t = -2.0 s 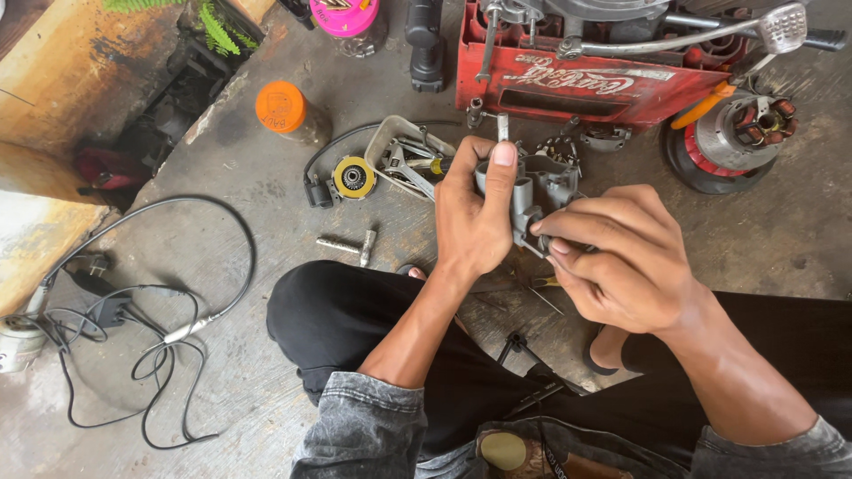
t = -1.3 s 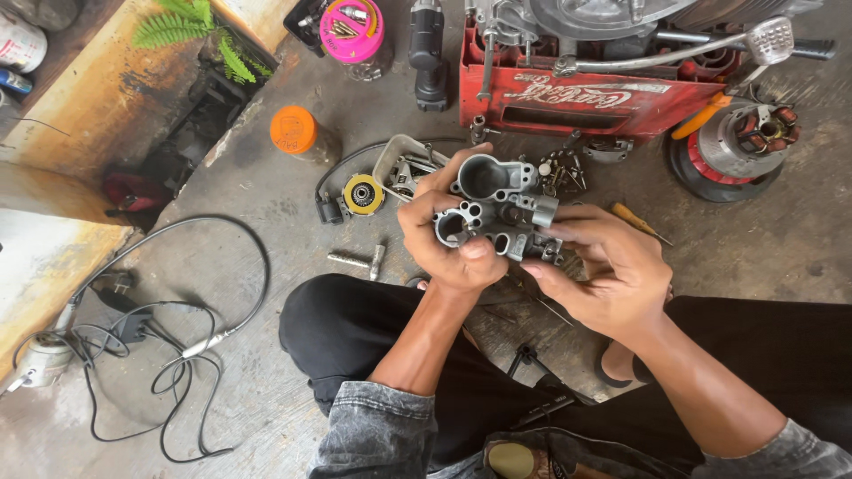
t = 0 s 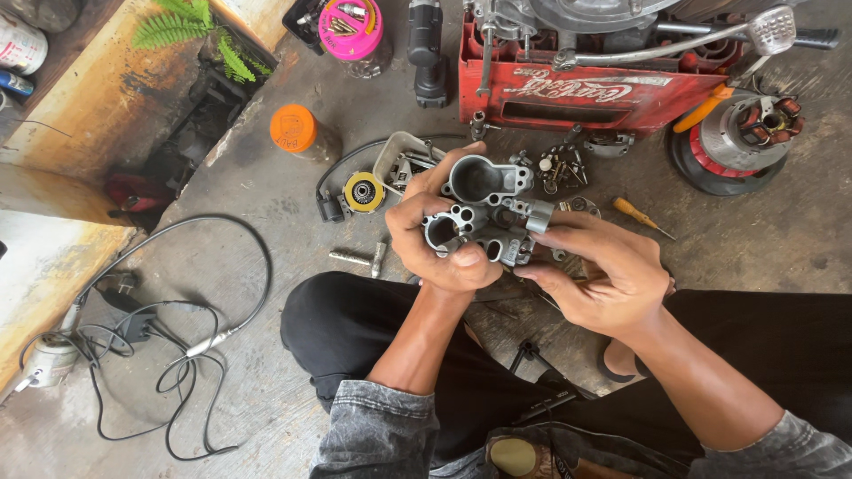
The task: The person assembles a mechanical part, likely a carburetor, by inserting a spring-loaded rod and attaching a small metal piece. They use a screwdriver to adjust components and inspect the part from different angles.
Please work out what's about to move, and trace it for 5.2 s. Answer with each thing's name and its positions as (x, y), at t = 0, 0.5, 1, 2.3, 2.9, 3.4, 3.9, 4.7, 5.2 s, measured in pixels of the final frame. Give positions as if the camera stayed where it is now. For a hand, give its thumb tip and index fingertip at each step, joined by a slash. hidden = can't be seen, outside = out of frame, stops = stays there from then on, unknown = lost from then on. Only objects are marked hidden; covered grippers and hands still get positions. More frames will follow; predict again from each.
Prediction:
grey metal carburetor body with spring-loaded rod: (485, 209) (482, 212) (497, 233) (552, 213) (580, 209) (575, 165) (591, 154) (584, 141) (586, 145)
left hand: (475, 256)/(447, 211) (471, 258)/(443, 216) (501, 314)/(466, 237) (448, 209)/(485, 171) (529, 215)/(544, 189) (511, 191)/(543, 168) (535, 185)/(554, 164) (556, 183)/(552, 152) (532, 183)/(546, 146)
right hand: (523, 278)/(546, 241) (524, 283)/(537, 245) (527, 268)/(533, 254) (549, 256)/(617, 200) (549, 251)/(638, 186) (558, 229)/(622, 155) (585, 223)/(630, 162) (590, 203)/(612, 153) (584, 207)/(628, 155)

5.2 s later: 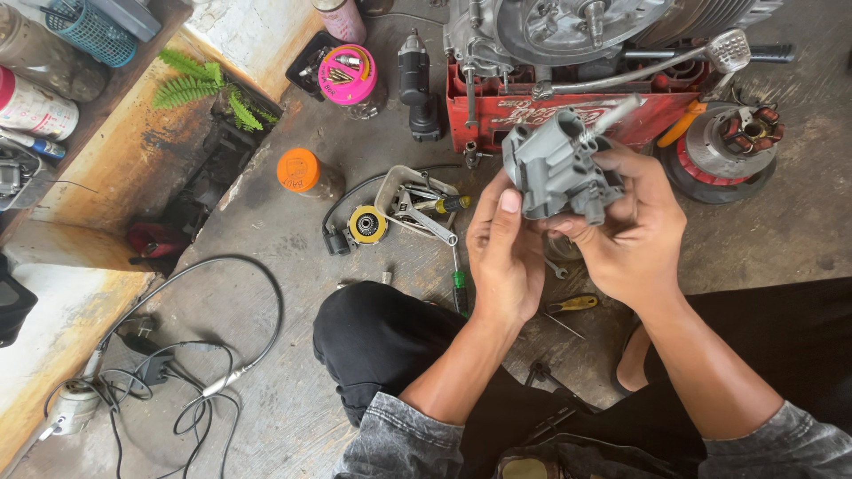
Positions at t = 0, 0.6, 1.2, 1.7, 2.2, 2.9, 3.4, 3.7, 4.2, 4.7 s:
grey metal carburetor body with spring-loaded rod: (559, 166) (554, 183) (549, 212) (559, 165) (562, 157) (547, 170) (553, 167) stops
left hand: (512, 203)/(523, 169) (504, 202)/(528, 174) (481, 203)/(519, 185) (508, 190)/(533, 170) (544, 211)/(536, 171) (527, 210)/(523, 175) (540, 221)/(534, 177) (539, 224)/(533, 176) (515, 217)/(535, 168) (546, 213)/(534, 176)
right hand: (563, 223)/(599, 172) (563, 220)/(591, 187) (553, 241)/(578, 222) (564, 224)/(591, 174) (572, 212)/(597, 168) (545, 221)/(580, 180) (559, 222)/(593, 190) (562, 224)/(593, 191) (559, 218)/(593, 178) (569, 221)/(597, 185)

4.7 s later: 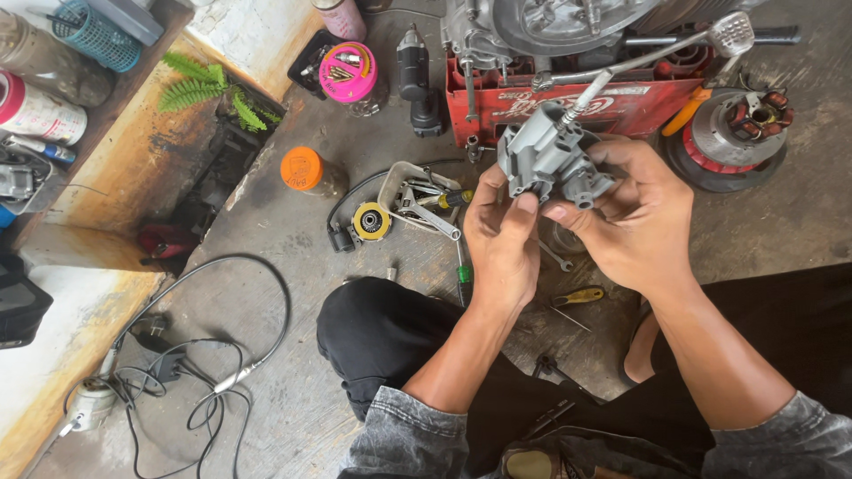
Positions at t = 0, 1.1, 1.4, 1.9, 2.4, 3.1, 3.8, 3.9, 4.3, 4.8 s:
grey metal carburetor body with spring-loaded rod: (551, 156) (554, 156) (556, 152) (568, 156) (585, 160) (543, 178) (528, 166) (521, 164) (513, 167) (512, 165)
left hand: (539, 203)/(527, 167) (509, 195)/(530, 187) (507, 200)/(532, 160) (526, 213)/(521, 177) (546, 217)/(553, 202) (483, 180)/(516, 148) (469, 183)/(517, 162) (461, 186)/(516, 165) (460, 191)/(496, 167) (471, 186)/(491, 192)
right hand: (563, 210)/(591, 173) (559, 214)/(586, 163) (565, 215)/(594, 161) (564, 214)/(610, 166) (565, 218)/(610, 171) (547, 238)/(579, 186) (547, 222)/(586, 166) (530, 222)/(564, 184) (516, 217)/(516, 219) (522, 214)/(521, 215)

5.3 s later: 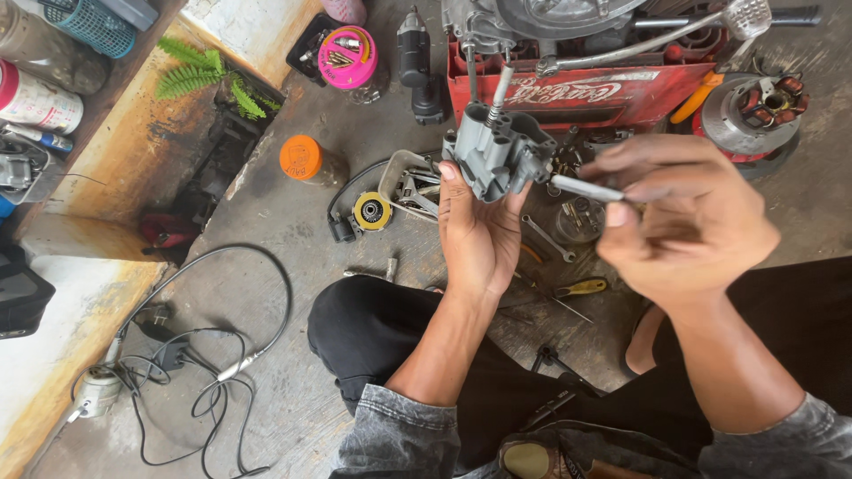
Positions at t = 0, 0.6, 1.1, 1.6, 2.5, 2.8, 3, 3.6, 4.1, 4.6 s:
grey metal carburetor body with spring-loaded rod: (495, 153) (503, 156) (501, 156) (485, 148) (461, 159) (459, 163) (461, 165) (471, 166) (473, 170) (477, 173)
small flat metal throttle slide: (587, 189) (553, 212) (533, 225) (618, 154) (580, 202) (597, 186) (644, 159) (564, 209) (559, 224) (560, 225)
left hand: (446, 176)/(480, 145) (447, 181)/(487, 151) (446, 179)/(490, 155) (435, 173)/(470, 138) (419, 178)/(445, 156) (416, 180)/(443, 161) (417, 181)/(443, 162) (429, 182)/(451, 167) (430, 182)/(456, 167) (431, 179)/(470, 174)
right hand: (610, 203)/(632, 192) (576, 232)/(555, 196) (539, 260)/(509, 243) (617, 177)/(614, 136) (584, 219)/(588, 213) (593, 208)/(601, 180) (635, 177)/(646, 152) (566, 228)/(565, 201) (565, 242)/(558, 219) (565, 245)/(563, 221)

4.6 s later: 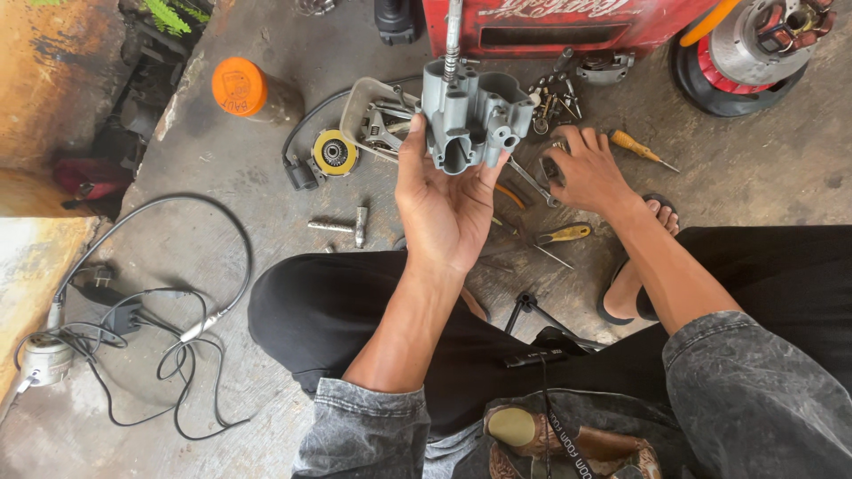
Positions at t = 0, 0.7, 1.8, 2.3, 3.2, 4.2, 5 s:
grey metal carburetor body with spring-loaded rod: (471, 116) (474, 114) (495, 109) (491, 102) (500, 108) (521, 119) (519, 120)
left hand: (413, 125)/(461, 117) (417, 129)/(465, 105) (430, 131)/(499, 105) (434, 132)/(493, 110) (470, 139)/(473, 142) (482, 145)/(533, 120) (470, 138)/(530, 114)
right hand: (555, 192)/(555, 164) (564, 116)/(574, 118) (504, 172)/(522, 142) (518, 151)/(524, 145) (539, 143)/(527, 159) (578, 158)/(611, 138) (568, 164)/(591, 143)

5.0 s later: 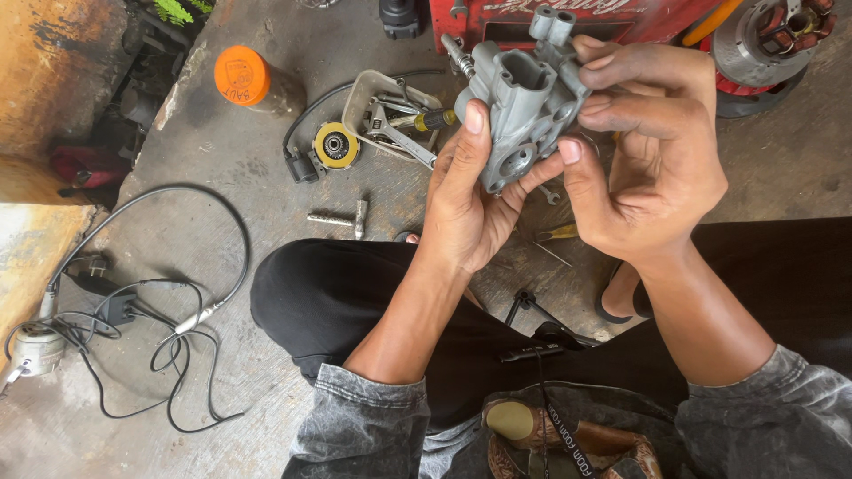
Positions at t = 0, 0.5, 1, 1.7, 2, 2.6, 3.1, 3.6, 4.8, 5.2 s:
grey metal carburetor body with spring-loaded rod: (524, 100) (520, 100) (520, 101) (512, 135) (510, 164) (508, 170) (511, 144) (510, 134) (530, 136) (543, 158)
left hand: (474, 120)/(534, 99) (466, 117)/(532, 94) (464, 122)/(527, 100) (467, 141)/(528, 81) (459, 158)/(531, 99) (454, 164)/(533, 104) (458, 146)/(527, 133) (459, 145)/(531, 134) (518, 179)/(512, 72) (563, 174)/(538, 92)
right hand: (574, 142)/(597, 120) (571, 147)/(591, 125) (577, 148)/(622, 120) (551, 195)/(587, 181) (541, 219)/(617, 192) (534, 229)/(636, 175) (534, 186)/(648, 128) (530, 163)/(631, 107) (569, 196)/(597, 93) (535, 148)/(558, 130)

